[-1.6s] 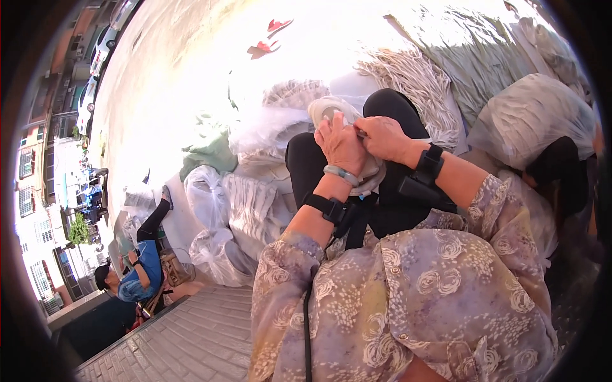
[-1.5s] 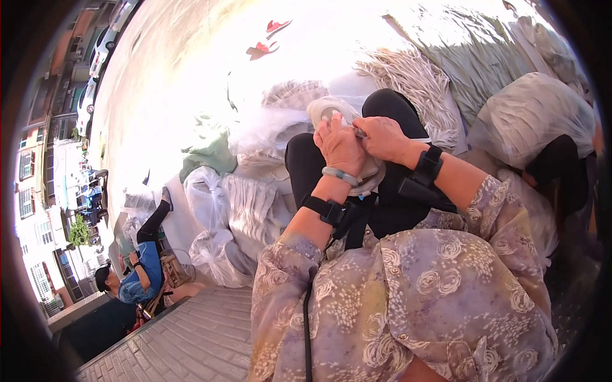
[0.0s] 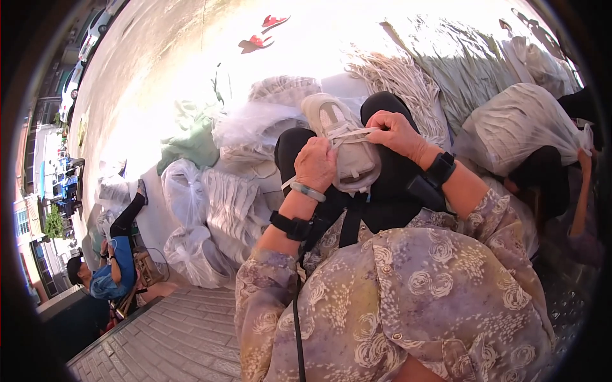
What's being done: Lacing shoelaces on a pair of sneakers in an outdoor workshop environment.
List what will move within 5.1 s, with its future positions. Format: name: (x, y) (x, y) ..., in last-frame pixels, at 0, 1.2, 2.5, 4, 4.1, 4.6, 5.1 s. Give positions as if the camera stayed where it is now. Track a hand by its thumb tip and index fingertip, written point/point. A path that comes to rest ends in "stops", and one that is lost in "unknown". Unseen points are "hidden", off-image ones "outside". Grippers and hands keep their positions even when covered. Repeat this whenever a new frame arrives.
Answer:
white sneaker: (343, 141) (344, 145) (345, 145) (354, 149) (354, 151) (359, 162) (352, 161)
white shoelace: (346, 136) (343, 141) (332, 138) (405, 144) (406, 146) (414, 150) (327, 126)
left hand: (332, 150)/(327, 152) (293, 214)/(285, 218) (256, 184)/(251, 175) (198, 149)/(196, 143) (202, 152)/(200, 145) (222, 163)/(221, 158) (240, 185)/(240, 180)
right hand: (370, 134)/(373, 133) (359, 132)/(363, 131) (362, 146)/(365, 139) (365, 140)/(365, 138) (365, 139)/(366, 139) (374, 146)/(375, 142) (375, 147)/(376, 141)

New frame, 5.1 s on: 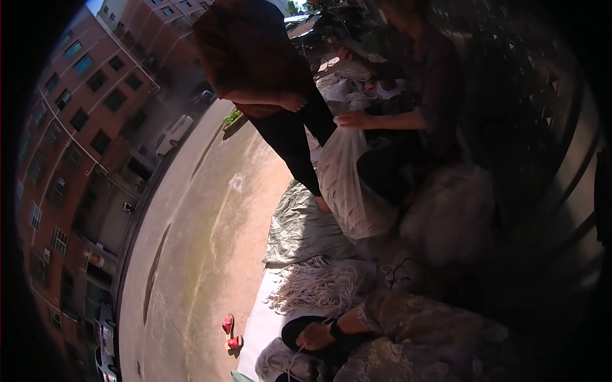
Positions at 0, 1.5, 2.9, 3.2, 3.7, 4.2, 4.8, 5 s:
white shoelace: (294, 360) (298, 354) (302, 352) (301, 367) (283, 367) (292, 359) stops
left hand: outside outside outside outside outside (295, 368)/(302, 372) (294, 377)/(296, 378) (296, 377)/(297, 377)
right hand: (308, 348)/(306, 345) (352, 208)/(353, 205) (333, 357)/(336, 357) (336, 363)/(341, 362) (273, 332)/(274, 332) (294, 348)/(297, 349) stops

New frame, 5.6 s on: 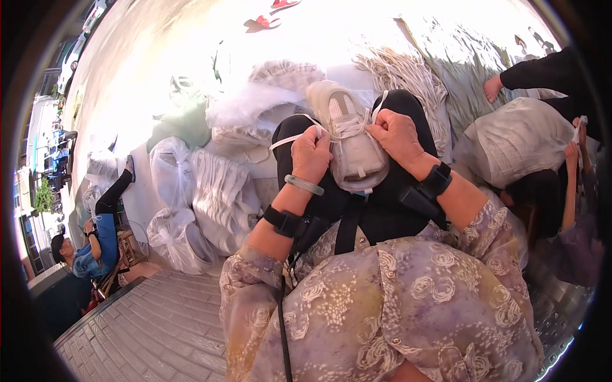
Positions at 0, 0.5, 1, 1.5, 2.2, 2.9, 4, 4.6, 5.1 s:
white shoelace: (348, 127) (341, 123) (342, 124) (335, 131) (351, 130) (355, 133) (352, 132) (366, 129) (370, 134)
left hand: (328, 135)/(328, 141) (329, 130)/(328, 137) (349, 147)/(333, 132) (333, 150)/(333, 144) (332, 149)/(333, 136) (323, 119)/(315, 99) (332, 143)/(332, 129) (359, 134)/(357, 129) (351, 143)/(349, 136)
right hand: (370, 128)/(379, 130) (360, 143)/(352, 135) (364, 135)/(356, 128) (342, 144)/(346, 143) (489, 158)/(492, 162) (404, 149)/(403, 136) (441, 161)/(444, 158) (375, 141)/(375, 132) (376, 140)/(368, 122)

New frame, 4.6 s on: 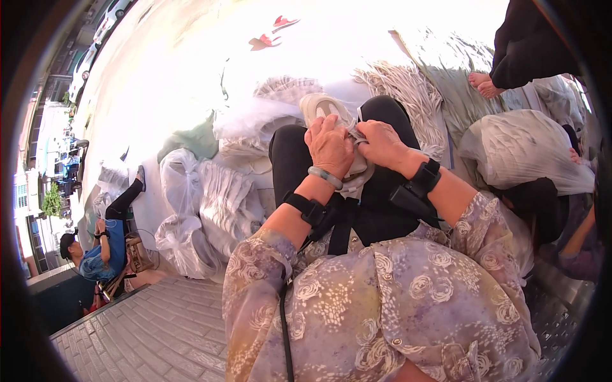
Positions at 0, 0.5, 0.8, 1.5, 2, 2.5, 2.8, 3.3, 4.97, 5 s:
white shoelace: (354, 134) (357, 139) (335, 138) (336, 135) (338, 138) (336, 143) (334, 144) (332, 138) stops
left hand: (347, 139)/(345, 135) (339, 147)/(337, 141) (222, 217)/(220, 213) (324, 146)/(316, 146) (310, 160)/(305, 163) (296, 200)/(288, 204) (306, 199)/(295, 197) (302, 195)/(292, 193) (302, 189)/(291, 185) (302, 189)/(292, 184)
right hand: (362, 144)/(363, 137) (362, 144)/(355, 128) (360, 148)/(360, 125) (354, 122)/(359, 131) (361, 128)/(357, 127) (357, 138)/(356, 138) (357, 133)/(355, 133) (356, 131)/(353, 130) stops

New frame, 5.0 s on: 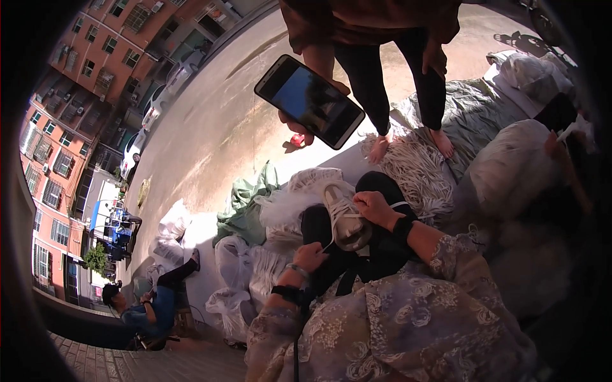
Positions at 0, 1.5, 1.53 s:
left hand: (327, 255)/(319, 253) (343, 247)/(329, 233) (343, 246)/(329, 232)
right hand: (357, 203)/(355, 202) (352, 218)/(355, 213) (353, 218)/(356, 213)

